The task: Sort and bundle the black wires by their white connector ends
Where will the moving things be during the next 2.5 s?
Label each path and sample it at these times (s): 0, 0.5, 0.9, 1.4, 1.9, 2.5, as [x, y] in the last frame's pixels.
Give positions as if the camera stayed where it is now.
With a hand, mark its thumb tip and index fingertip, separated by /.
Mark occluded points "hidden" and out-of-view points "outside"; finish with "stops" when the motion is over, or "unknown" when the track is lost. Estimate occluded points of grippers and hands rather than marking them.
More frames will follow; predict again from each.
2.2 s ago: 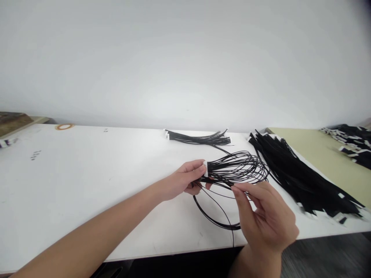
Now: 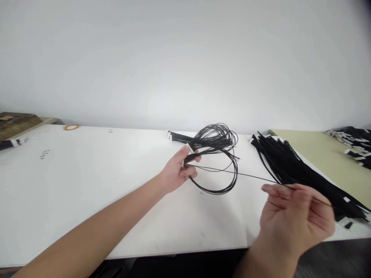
looped black wire bundle with white connector: [212, 153] [223, 172] [224, 171] [225, 171] [226, 177] [221, 179]
left hand: [190, 146]/[196, 154] [207, 163]/[202, 173] [207, 164]/[203, 175] [208, 167]/[205, 177] [212, 172]/[209, 181] [212, 175]/[208, 179]
right hand: [298, 190]/[293, 190] [250, 181]/[251, 181] [234, 177]/[232, 180] [233, 177]/[230, 181] [233, 174]/[227, 177] [217, 180]/[213, 178]

